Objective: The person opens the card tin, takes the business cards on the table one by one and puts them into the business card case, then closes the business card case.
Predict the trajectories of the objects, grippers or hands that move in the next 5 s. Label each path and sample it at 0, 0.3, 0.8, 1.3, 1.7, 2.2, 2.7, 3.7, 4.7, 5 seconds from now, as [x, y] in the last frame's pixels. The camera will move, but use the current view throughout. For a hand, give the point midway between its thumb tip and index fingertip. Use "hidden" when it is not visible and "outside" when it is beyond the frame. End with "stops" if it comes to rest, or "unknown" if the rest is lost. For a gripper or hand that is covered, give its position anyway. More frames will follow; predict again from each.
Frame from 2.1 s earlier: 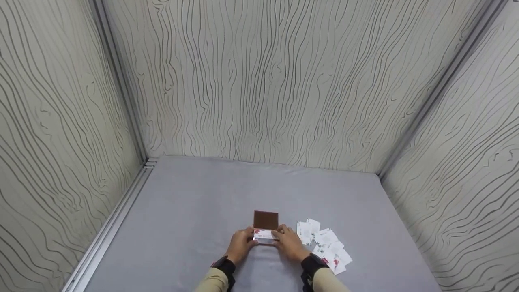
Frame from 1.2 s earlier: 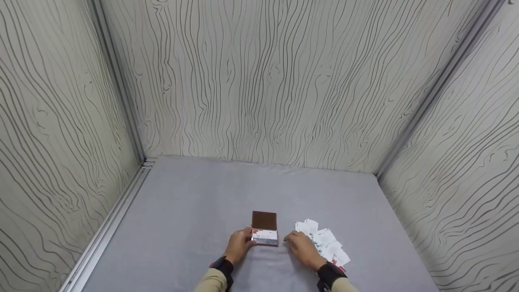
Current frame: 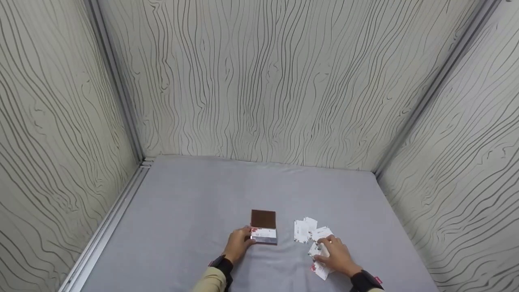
white business card with red flowers: [321, 270] [321, 270] [321, 270] [322, 270] [323, 269] [323, 265] [322, 263] [316, 254] [289, 246] [287, 245]
right hand: [321, 257] [324, 260] [325, 260] [326, 261] [326, 261] [327, 256] [328, 252] [321, 245] [298, 238] [296, 236]

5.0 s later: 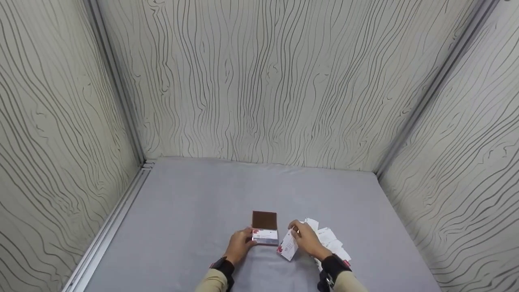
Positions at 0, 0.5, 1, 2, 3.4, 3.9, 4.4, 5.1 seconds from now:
white business card with red flowers: [288, 246] [282, 240] [274, 235] [268, 232] [265, 233] stops
right hand: [297, 237] [294, 233] [289, 234] [285, 233] [281, 235] [278, 238] [278, 242] [277, 242]

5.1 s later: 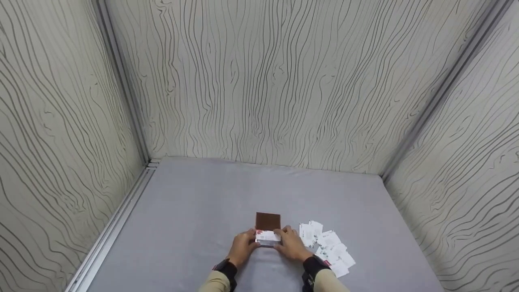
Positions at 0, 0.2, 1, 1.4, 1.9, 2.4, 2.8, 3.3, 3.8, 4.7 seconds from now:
right hand: [280, 245] [281, 244] [281, 247] [284, 245] [295, 248] [306, 251] [315, 255] [331, 264] [342, 273] [346, 271]

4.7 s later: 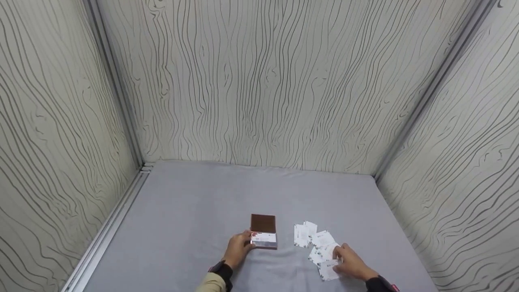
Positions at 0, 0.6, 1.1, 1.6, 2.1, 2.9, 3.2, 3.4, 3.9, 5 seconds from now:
white business card with green leaves: [329, 270] [332, 271] [325, 262] [315, 257] [305, 252] [286, 242] [279, 238] [274, 236] [266, 235] [263, 235]
right hand: [341, 270] [342, 266] [337, 261] [327, 256] [318, 250] [301, 242] [295, 239] [291, 237] [281, 236] [278, 237]

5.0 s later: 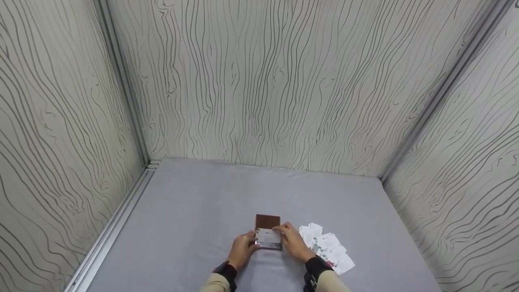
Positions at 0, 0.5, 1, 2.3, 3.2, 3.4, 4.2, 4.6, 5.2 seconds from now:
right hand: [283, 238] [280, 243] [280, 247] [295, 247] [325, 246] [328, 248] [334, 250] stops

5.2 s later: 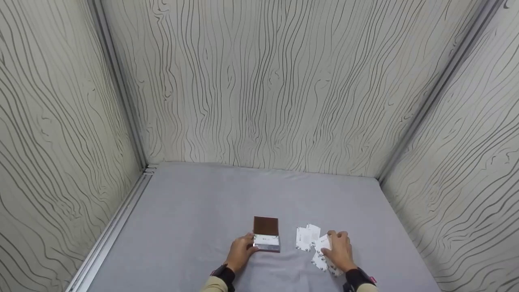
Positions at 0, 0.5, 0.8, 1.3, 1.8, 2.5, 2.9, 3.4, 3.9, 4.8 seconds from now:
white business card with green leaves: [323, 244] [324, 246] [326, 246] [323, 243] [313, 242] [296, 240] [291, 241] [286, 238] [276, 237] [265, 236]
right hand: [332, 248] [336, 245] [339, 247] [336, 245] [328, 242] [311, 242] [306, 242] [302, 240] [291, 239] [280, 238]

